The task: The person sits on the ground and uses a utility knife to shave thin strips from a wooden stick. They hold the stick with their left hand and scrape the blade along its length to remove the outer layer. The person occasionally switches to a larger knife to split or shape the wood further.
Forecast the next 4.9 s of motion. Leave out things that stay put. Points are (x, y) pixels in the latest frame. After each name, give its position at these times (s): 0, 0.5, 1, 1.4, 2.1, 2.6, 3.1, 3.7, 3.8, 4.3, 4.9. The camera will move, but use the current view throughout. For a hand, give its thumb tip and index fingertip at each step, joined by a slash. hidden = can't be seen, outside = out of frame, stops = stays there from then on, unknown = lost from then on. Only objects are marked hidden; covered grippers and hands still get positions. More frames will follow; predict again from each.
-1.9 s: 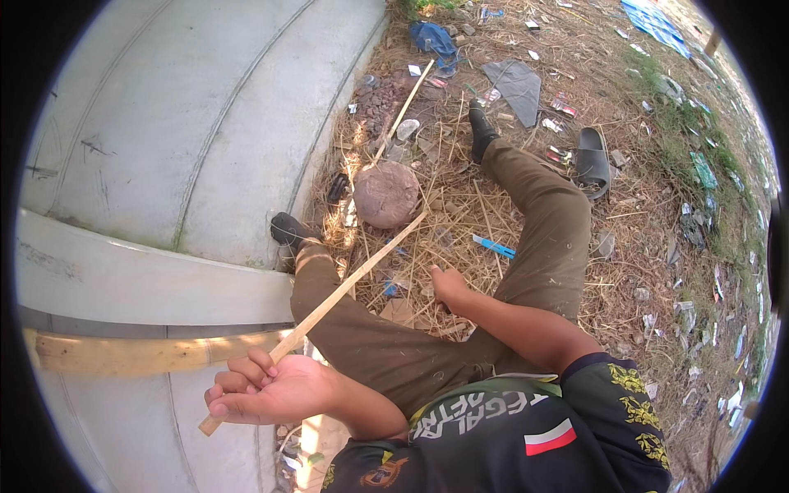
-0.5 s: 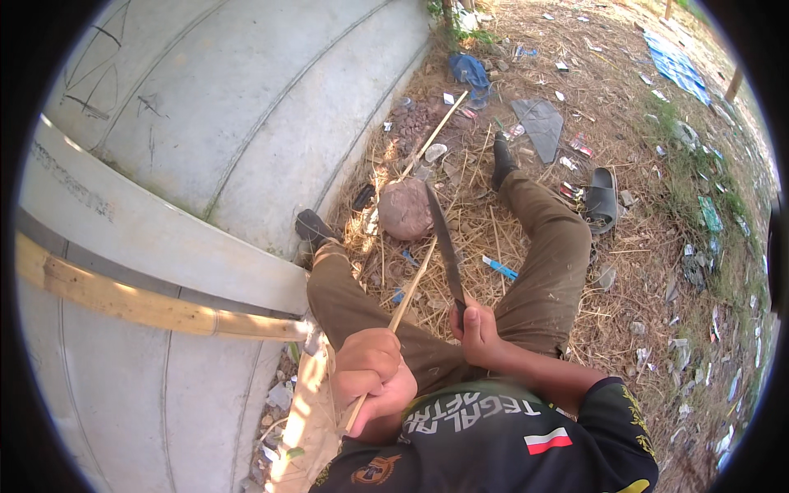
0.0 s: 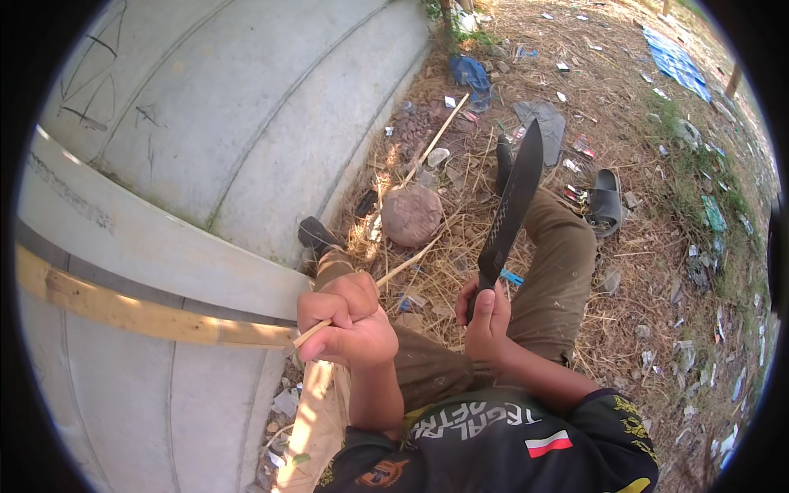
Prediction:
thin bamboo strip: (385, 280) (376, 216) (383, 212) (388, 201) (379, 184) (385, 181) (366, 193) (352, 194) (334, 215) (268, 275) (343, 259)
large black knife: (510, 212) (509, 150) (496, 130) (435, 187) (523, 174) (427, 198) (433, 226) (439, 247) (419, 247) (429, 256) (440, 267)
blue utility knife: (510, 277) (510, 277) (510, 277) (510, 277) (510, 277) (510, 277) (510, 277) (510, 277) (510, 277) (510, 277) (494, 266)
left hand: (305, 355)/(347, 313) (284, 189)/(336, 203) (310, 161)/(357, 187) (307, 144)/(353, 173) (284, 133)/(334, 165) (280, 130)/(329, 163) (268, 157)/(318, 184) (214, 186)/(269, 204) (198, 213)/(255, 224) unknown
right hand: (471, 290)/(461, 303) (499, 227)/(481, 241) (494, 209)/(484, 231) (452, 226)/(457, 252) (470, 228)/(462, 248) (450, 246)/(452, 257) (433, 241)/(442, 258) (439, 264)/(444, 276) (424, 260)/(429, 273) (451, 249)/(456, 263) (497, 275)/(512, 263)

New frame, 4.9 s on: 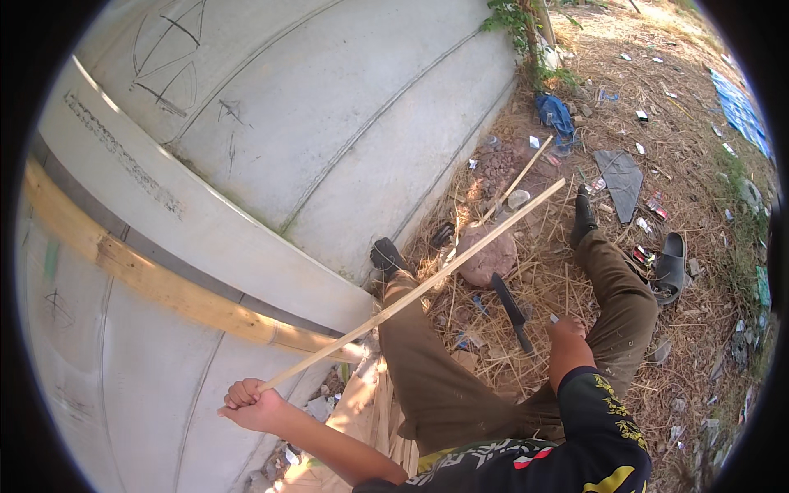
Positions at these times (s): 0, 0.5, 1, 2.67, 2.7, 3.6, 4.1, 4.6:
thin bamboo strip: (417, 292) (430, 255) (452, 258) (523, 303) (524, 303) (532, 313) (532, 300) (533, 281)
blue utility knife: (557, 320) (530, 334) (442, 369) (544, 393) (541, 395) (517, 347) (489, 399) (499, 389)
left hand: (217, 408)/(236, 402) (281, 403)/(289, 406) (313, 398)/(321, 388) (495, 379)/(503, 398) (496, 379)/(502, 398) (503, 384)/(505, 402) (495, 384)/(503, 403) (496, 385)/(503, 399)
right hand: (557, 327)/(573, 317) (558, 303)/(564, 296) (498, 262)/(479, 264) (566, 371)/(560, 378) (564, 372)/(558, 378) (539, 316)/(548, 317) (518, 355)/(530, 359) (532, 337)/(542, 347)

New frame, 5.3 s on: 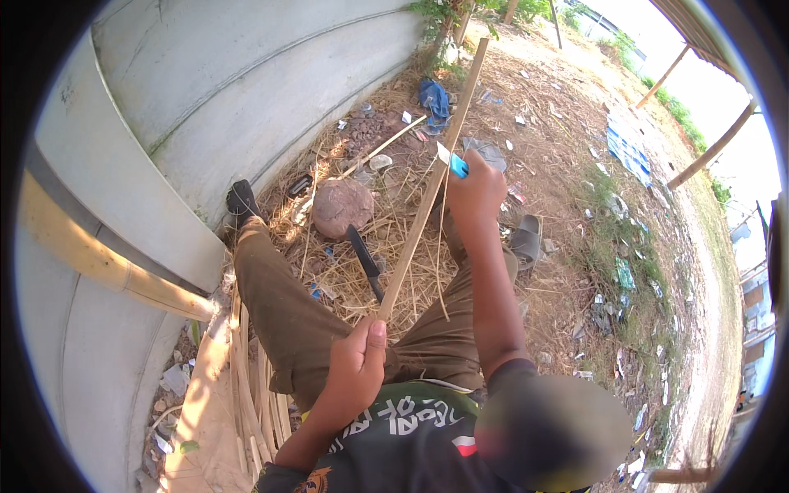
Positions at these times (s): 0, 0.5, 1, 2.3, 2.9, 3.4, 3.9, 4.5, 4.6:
thin bamboo strip: (425, 207) (395, 251) (433, 214) (405, 248) (425, 192) (445, 246) (368, 254) (377, 278) (380, 281)
blue utility knife: (456, 164) (509, 213) (421, 289) (549, 96) (415, 258) (547, 155) (467, 266) (440, 269) (411, 277)
left hand: (380, 326)/(382, 348) (362, 341)/(362, 372) (390, 319)/(391, 350) (350, 382)/(344, 401) (386, 312)/(384, 330) (374, 359)/(367, 374) (360, 275)/(360, 286) (372, 291)/(384, 303) (375, 295)/(386, 305)
right hand: (459, 168)/(466, 167) (502, 203)/(507, 219) (428, 268)/(435, 271) (543, 114)/(545, 119) (413, 248)/(426, 255) (541, 167)/(544, 171) (453, 260)/(464, 277) (431, 267)/(441, 276) (410, 278)/(420, 283)

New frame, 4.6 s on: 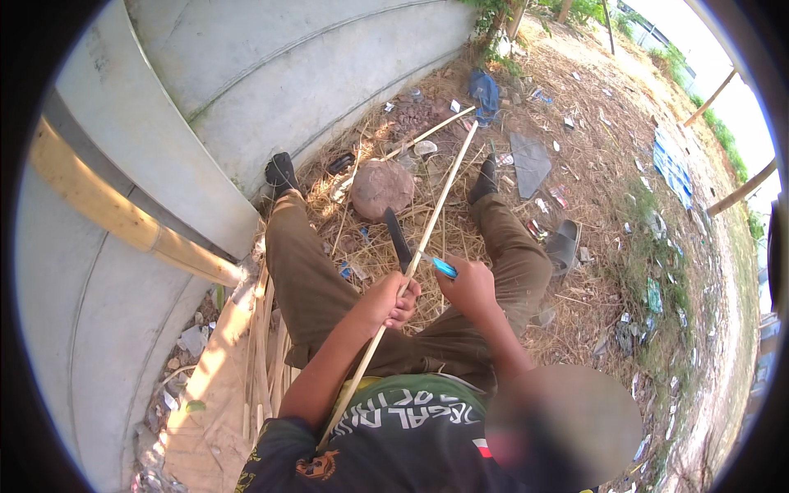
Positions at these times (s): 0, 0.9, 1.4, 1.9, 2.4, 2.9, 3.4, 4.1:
thin bamboo strip: (412, 267) (419, 258) (411, 248) (410, 253) (428, 250) (474, 267) (432, 234) (461, 246)
blue utility knife: (444, 267) (447, 259) (420, 267) (422, 263) (433, 283) (510, 207) (431, 276) (446, 295)
left hand: (405, 281)/(414, 293) (410, 292)/(411, 305) (401, 282)/(401, 297) (396, 289)/(397, 303) (407, 296)/(409, 312) (429, 320)/(421, 337) (414, 300)/(411, 317) (418, 325)/(409, 336)
right hand: (442, 269)/(452, 274) (452, 260)/(459, 263) (431, 260)/(438, 259) (432, 263)/(438, 263) (443, 279)/(449, 278) (494, 224)/(497, 227) (457, 255)/(464, 260) (453, 293)/(461, 293)

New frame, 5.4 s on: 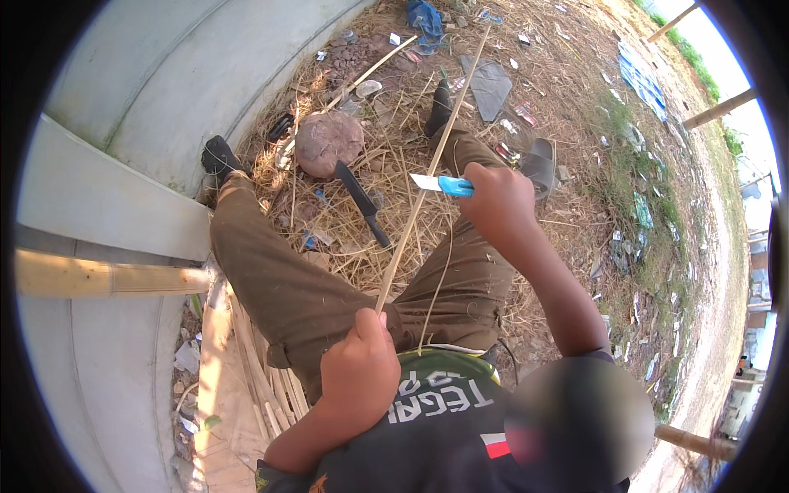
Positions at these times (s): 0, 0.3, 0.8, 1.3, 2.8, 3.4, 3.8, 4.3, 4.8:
thin bamboo strip: (420, 197) (421, 198) (375, 260) (356, 151) (389, 89) stops
blue utility knife: (454, 186) (530, 76) (567, 154) (462, 171) (484, 159) (478, 164) (477, 167) (476, 164) (479, 161)
wide bamboo strip: hidden hidden hidden hidden (216, 338) (216, 338) (216, 338) (209, 356) (201, 367)
left hand: (389, 324)/(376, 336) (357, 351)/(345, 363) (301, 406)/(300, 408) (327, 268)/(322, 278) (300, 363)/(290, 366) (268, 357)/(251, 360) (271, 352)/(270, 359) (243, 384)/(245, 387) (255, 375)/(262, 380)
right hand: (468, 191)/(472, 189) (532, 97)/(533, 101) (548, 158)/(550, 165) (469, 176)/(472, 171) (482, 163)/(487, 152) (478, 168)/(485, 162) (480, 169)/(485, 164) (481, 167)/(484, 160) (480, 165)/(486, 156)

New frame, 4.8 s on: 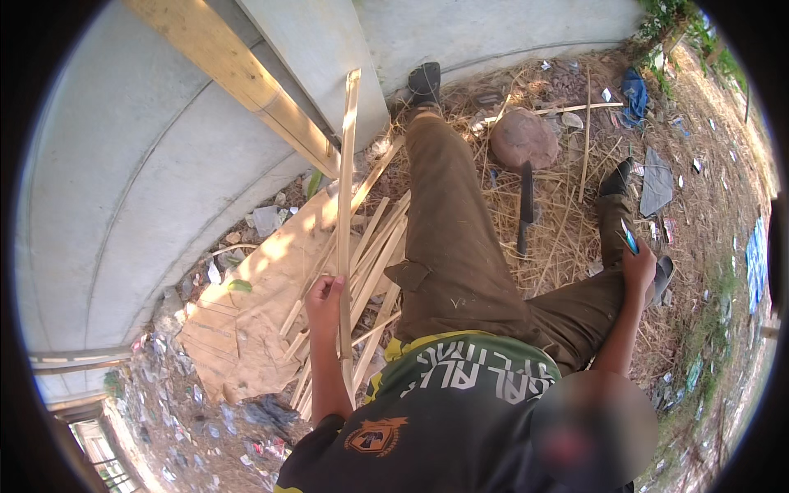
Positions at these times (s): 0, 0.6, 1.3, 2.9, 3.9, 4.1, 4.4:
blue utility knife: (630, 240) (624, 196) (625, 219) (618, 218) (600, 219) (597, 209) (570, 170)
wide bamboo strip: (344, 234) (539, 178) (522, 222) (528, 218) (443, 178) (468, 199) (534, 144)
left hand: (340, 278)/(342, 287) (441, 251)/(429, 251) (470, 180)/(470, 199) (426, 169)/(430, 178) (478, 308)/(483, 304) (537, 289)/(554, 273) (477, 202)/(469, 215)
right hand: (630, 244)/(636, 241) (605, 185)/(594, 187) (621, 200)/(612, 213) (612, 203)/(604, 213) (598, 200)/(591, 207) (591, 188)/(576, 196) (568, 158)/(537, 162)

